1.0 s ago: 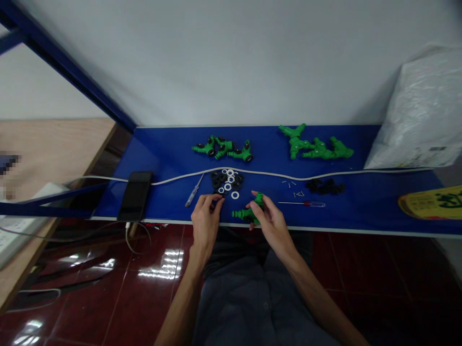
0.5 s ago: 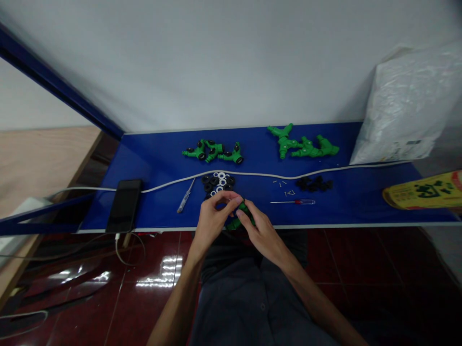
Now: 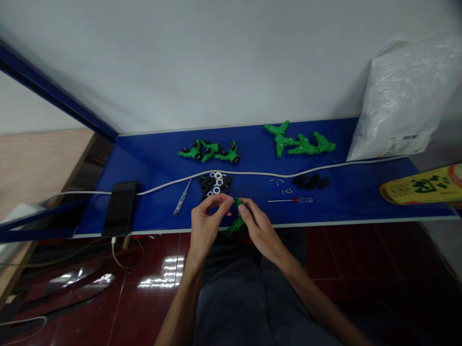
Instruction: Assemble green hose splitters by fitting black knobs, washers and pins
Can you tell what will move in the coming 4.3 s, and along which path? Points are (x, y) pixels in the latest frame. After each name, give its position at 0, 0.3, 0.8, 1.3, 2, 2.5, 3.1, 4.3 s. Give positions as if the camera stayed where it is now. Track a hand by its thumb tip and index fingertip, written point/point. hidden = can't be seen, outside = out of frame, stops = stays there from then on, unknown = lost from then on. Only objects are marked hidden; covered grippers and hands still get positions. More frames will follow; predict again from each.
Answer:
green Y hose splitter: (238, 219) (240, 222) (243, 222) (243, 220) (244, 218) (244, 212) (245, 212) (209, 219)
left hand: (232, 199)/(232, 200) (237, 202)/(236, 203) (241, 203)/(245, 199) (242, 203)/(249, 200) (242, 206)/(245, 202) (242, 202)/(246, 204) (245, 200)/(247, 197) (203, 213)/(215, 217)
right hand: (239, 206)/(232, 202) (240, 206)/(232, 209) (244, 205)/(235, 206) (245, 207)/(239, 212) (246, 208)/(236, 211) (246, 209)/(236, 211) (249, 206)/(244, 220) (230, 204)/(228, 206)

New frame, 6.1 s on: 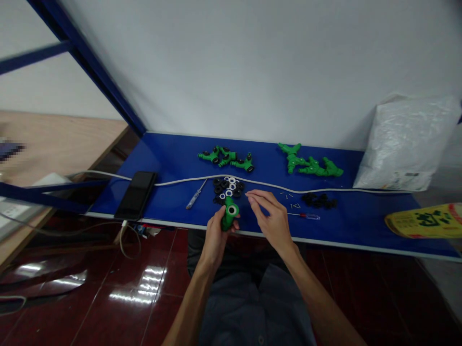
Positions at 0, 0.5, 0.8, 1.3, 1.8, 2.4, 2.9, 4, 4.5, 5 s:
green Y hose splitter: (230, 213) (223, 209) (239, 206) (241, 206) (237, 208) (209, 211) (204, 212) (229, 205) (234, 205) (239, 208)
white washer: (222, 196) (222, 196) (222, 196) (222, 196) (222, 196) (222, 196) (222, 197) (238, 203) (240, 206) (246, 209)
black threaded collar: hidden hidden (247, 204) (248, 205) (244, 207) (217, 210) (211, 206) (237, 203) (239, 206) (247, 208)
left hand: (226, 206)/(235, 215) (221, 201)/(225, 206) (242, 198)/(242, 202) (243, 200)/(244, 202) (239, 201)/(242, 201) (209, 208)/(204, 205) (202, 206)/(206, 208) (228, 200)/(228, 200) (233, 201)/(233, 201) (239, 203)/(240, 201)
right hand: (251, 201)/(241, 194) (240, 199)/(232, 191) (254, 210)/(241, 200) (252, 208)/(250, 207) (254, 217)/(244, 201) (226, 200)/(225, 202) (222, 197)/(221, 196) (238, 200)/(241, 202) (240, 203)/(242, 202) (243, 209)/(248, 209)

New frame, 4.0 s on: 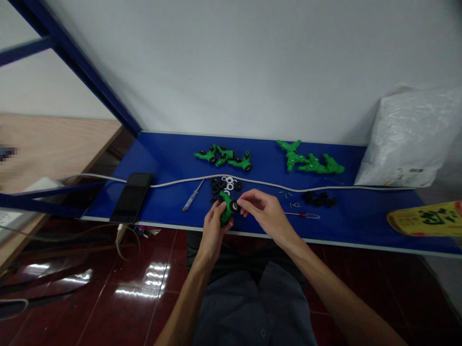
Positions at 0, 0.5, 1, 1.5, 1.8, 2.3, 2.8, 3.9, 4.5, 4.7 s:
green Y hose splitter: (227, 208) (230, 207) (235, 211) (241, 209) (247, 206) (260, 197) (266, 166) (254, 162) stops
green Y hose splitter: (292, 159) (292, 159) (292, 159) (292, 159) (292, 159) (292, 159) (292, 159) (250, 208) (253, 211) (252, 211)
white washer: (235, 205) (238, 208) (244, 211) (250, 211) hidden hidden hidden hidden hidden hidden
black threaded collar: (234, 206) (236, 209) (242, 211) (247, 213) (254, 210) (267, 201) (274, 168) (262, 165) stops
left hand: (225, 202)/(226, 201) (230, 203)/(231, 202) (237, 204)/(239, 201) (242, 201)/(248, 196) (248, 201)/(251, 200) (265, 191)/(265, 192) (256, 182)/(253, 174) (250, 217)/(245, 202) (257, 219)/(256, 209) (259, 220)/(254, 205)
right hand: (236, 203)/(239, 204) (237, 206)/(240, 204) (240, 212)/(246, 211) (250, 212)/(251, 210) (254, 209)/(260, 209) (271, 199)/(268, 199) (271, 161)/(271, 163) (268, 218)/(259, 215) (309, 199)/(310, 196) (310, 198)/(308, 196)

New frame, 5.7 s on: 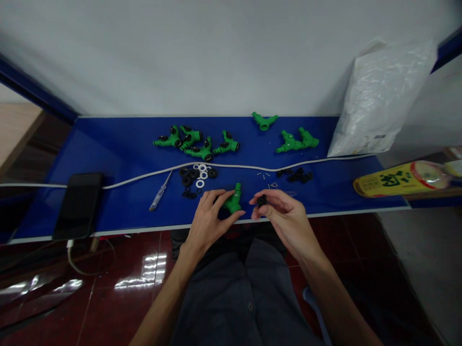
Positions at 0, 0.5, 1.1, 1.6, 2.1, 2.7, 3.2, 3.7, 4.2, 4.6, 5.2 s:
red-handled screwdriver: (274, 194) (274, 194) (274, 194) (274, 194) (274, 194) (274, 194) (274, 194) (274, 194) (274, 194) (267, 191) (253, 189)
black valve knob: (261, 201) (235, 192) (232, 196) (230, 199) (234, 194) stops
left hand: (240, 212)/(234, 193) (238, 210)/(232, 191) (237, 212)/(229, 190) (237, 212)/(230, 189) (234, 203)/(231, 185) (239, 199)/(239, 188) stops
right hand: (254, 206)/(257, 195) (240, 195)/(235, 192) (233, 201)/(226, 199) (231, 202)/(231, 200) (263, 175)/(257, 174) (257, 175)/(254, 179) (233, 192)/(236, 193) (229, 195)/(238, 190) (278, 196)/(275, 190) (273, 197)/(268, 190) (258, 192)/(252, 187)

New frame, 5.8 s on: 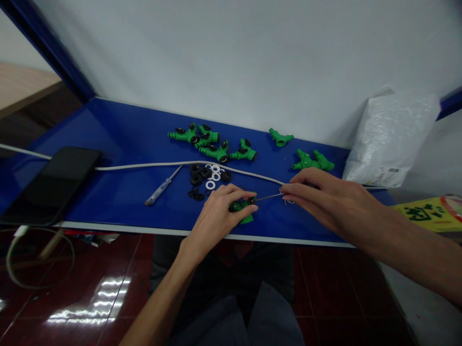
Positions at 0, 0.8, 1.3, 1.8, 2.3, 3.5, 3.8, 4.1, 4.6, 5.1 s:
green Y hose splitter: (243, 208) (243, 208) (244, 208) (244, 209) (244, 209) (247, 209) (248, 207) (250, 208) (254, 206) (259, 203)
red-handled screwdriver: (283, 194) (271, 188) (264, 185) (264, 187) hidden hidden (274, 176) (336, 192) (307, 195) (307, 195)
black valve knob: (250, 201) (251, 200) (252, 201) (252, 201) (252, 201) (253, 201) (253, 200) (255, 200) (260, 201) (261, 199)
left hand: (257, 207)/(258, 197) (257, 207)/(257, 197) (256, 208)/(257, 198) (256, 207)/(257, 197) (257, 209)/(257, 198) (256, 209)/(257, 198) (258, 207)/(259, 197) (259, 201)/(261, 197) (233, 208)/(238, 201) (256, 212)/(259, 199)

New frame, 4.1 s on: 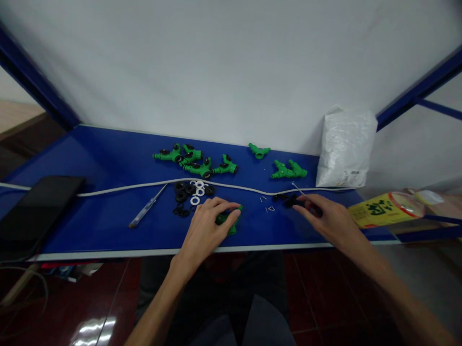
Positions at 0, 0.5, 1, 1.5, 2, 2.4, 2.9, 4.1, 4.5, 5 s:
green Y hose splitter: (229, 220) (231, 217) (232, 215) (225, 212) (225, 212) (221, 222) (218, 220) (229, 219) stops
red-handled screwdriver: (305, 197) (284, 201) (276, 203) (269, 214) (267, 212) (245, 203) (225, 217) (274, 202) (266, 205) (250, 202)
black valve knob: hidden hidden (260, 208) (245, 216) (239, 220) (230, 207) hidden (224, 214) stops
small metal screw: hidden hidden hidden hidden hidden hidden hidden (266, 209) (265, 209) (238, 205)
left hand: (239, 212)/(242, 207) (214, 221)/(219, 214) (234, 223)/(236, 210) (242, 219)/(243, 215) (234, 221)/(237, 224) (230, 236)/(213, 206) (224, 231)/(216, 205) (228, 230)/(221, 208) (229, 230)/(222, 208) (228, 220)/(225, 204)
right hand: (295, 201)/(297, 200) (286, 203)/(282, 201) (264, 203)/(261, 211) (247, 217)/(249, 220) (240, 221)/(240, 214) (227, 211)/(229, 208) (220, 215)/(223, 222) (267, 209)/(267, 209) (267, 210)/(264, 212) (241, 207)/(239, 208)

